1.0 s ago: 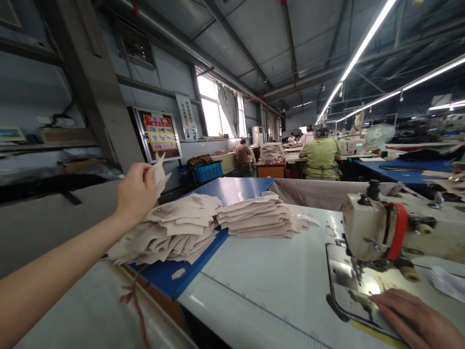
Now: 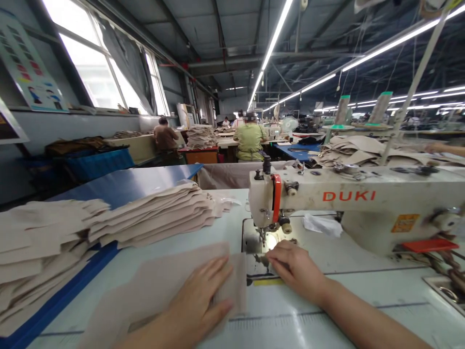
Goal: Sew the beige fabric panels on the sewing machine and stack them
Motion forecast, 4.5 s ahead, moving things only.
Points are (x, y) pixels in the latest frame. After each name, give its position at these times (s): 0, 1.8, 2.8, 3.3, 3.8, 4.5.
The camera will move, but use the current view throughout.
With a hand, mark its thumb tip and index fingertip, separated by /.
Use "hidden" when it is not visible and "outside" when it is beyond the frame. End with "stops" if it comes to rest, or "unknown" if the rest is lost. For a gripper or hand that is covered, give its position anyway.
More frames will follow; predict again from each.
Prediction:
beige fabric panel: (167, 299) (215, 245) (187, 266) (191, 269) (192, 264) (194, 263)
white label: hidden (321, 219) (253, 260) (250, 255) (253, 249) (258, 254)
left hand: (230, 292)/(235, 266) (244, 258)/(247, 245) (249, 259)/(253, 263) (246, 255)/(250, 264) (250, 249)/(254, 257) (254, 256)/(258, 263)
right hand: (272, 259)/(264, 265) (335, 232)/(332, 238) (262, 261)/(258, 266) (264, 277)/(260, 279) (264, 277)/(257, 274) (265, 275)/(258, 272)

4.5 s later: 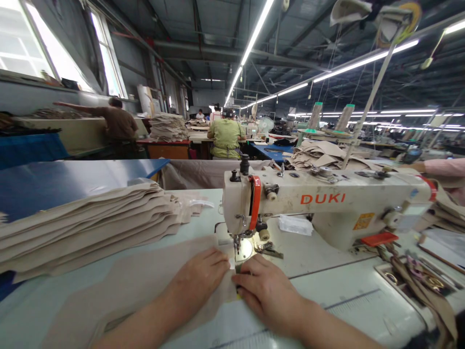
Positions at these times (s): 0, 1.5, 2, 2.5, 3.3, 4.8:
beige fabric panel: (145, 291) (194, 248) (195, 249) (173, 265) (148, 287) (161, 278)
right hand: (239, 290)/(230, 288) (236, 287)/(235, 280) (235, 287)/(235, 280) (239, 288)/(235, 284) (240, 277)/(236, 275) (242, 261)/(242, 266)

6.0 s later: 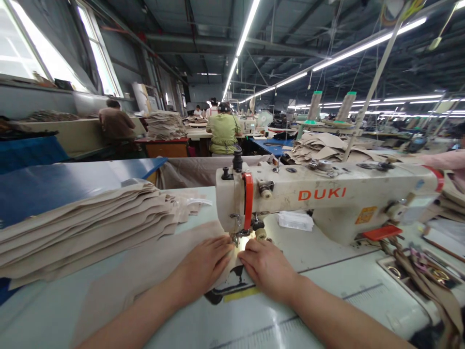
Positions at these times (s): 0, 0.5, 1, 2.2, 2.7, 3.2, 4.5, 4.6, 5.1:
beige fabric panel: (163, 271) (114, 347) (43, 304) (82, 205) stops
beige fabric panel: hidden hidden hidden hidden outside (118, 314) (135, 295) (145, 284) (156, 273)
left hand: (227, 256)/(235, 249) (178, 341)/(182, 281) outside unknown
right hand: (241, 260)/(243, 267) (242, 273)/(237, 279) (240, 283)/(233, 293) (240, 287)/(231, 291) (240, 283)/(232, 291) (242, 273)/(237, 283) (238, 284)/(237, 287) (254, 270)/(254, 274) (303, 228)/(301, 230)

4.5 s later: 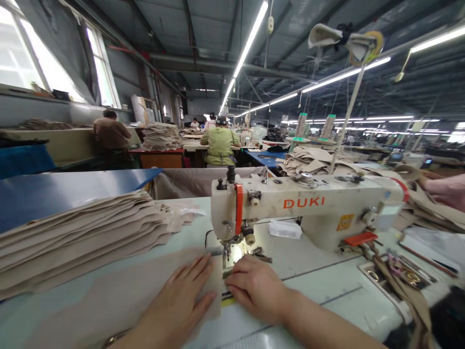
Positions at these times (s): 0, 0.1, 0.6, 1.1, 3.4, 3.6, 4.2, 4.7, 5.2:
beige fabric panel: (131, 302) (140, 292) (152, 281) (150, 282) (130, 318) (131, 314) (133, 310) (134, 306) (135, 303)
white label: hidden hidden (283, 226) (282, 227) (216, 280) (216, 276) (224, 275) stops
left hand: (213, 293)/(217, 265) (214, 289)/(218, 262) (215, 287)/(219, 261) (216, 284)/(219, 259) (210, 278)/(214, 287) (210, 278)/(214, 286) (219, 270)/(221, 281) (219, 276)/(223, 282) (218, 276)/(224, 281)
right hand: (231, 290)/(230, 293) (246, 276)/(246, 281) (294, 236)/(292, 238) (295, 233)/(293, 239) (229, 262)/(228, 271) (233, 279)/(225, 284) (225, 312)/(218, 314) stops

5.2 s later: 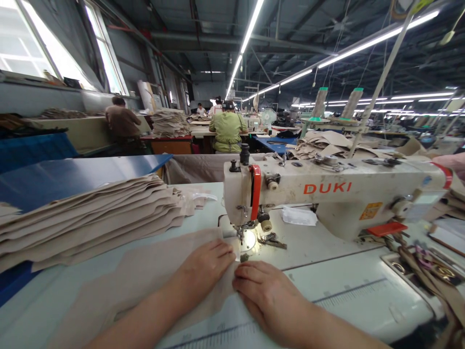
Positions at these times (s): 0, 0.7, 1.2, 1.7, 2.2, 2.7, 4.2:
beige fabric panel: (151, 281) (152, 285) (158, 279) (163, 268) (166, 265) (169, 261) outside
left hand: (231, 258)/(236, 264) (228, 266)/(238, 265) (230, 270)/(240, 256) (235, 258)/(244, 247) (236, 257)/(244, 247) (235, 254)/(240, 243) outside
right hand: (240, 294)/(233, 298) (247, 289)/(242, 292) (246, 258)/(245, 263) (246, 252)/(246, 257) (246, 252)/(247, 257) (247, 252)/(247, 258) (248, 270)/(240, 275)

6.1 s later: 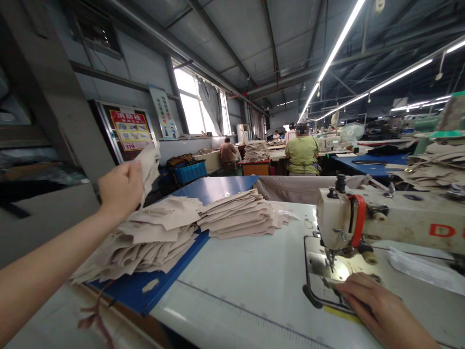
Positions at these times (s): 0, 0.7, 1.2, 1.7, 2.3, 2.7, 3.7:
beige fabric panel: (147, 171) (260, 268) (258, 272) (263, 260) (263, 256) (265, 256) (268, 256)
left hand: (149, 164)/(153, 175) (292, 257)/(296, 276) (308, 284)/(307, 262) (314, 273)/(317, 260) (315, 271)/(319, 261) stops
right hand: (341, 294)/(334, 296) (346, 285)/(337, 289) (337, 307)/(328, 308) (369, 280)/(366, 286) (435, 271)/(431, 276) (443, 276)/(438, 281) (437, 276)/(441, 270)

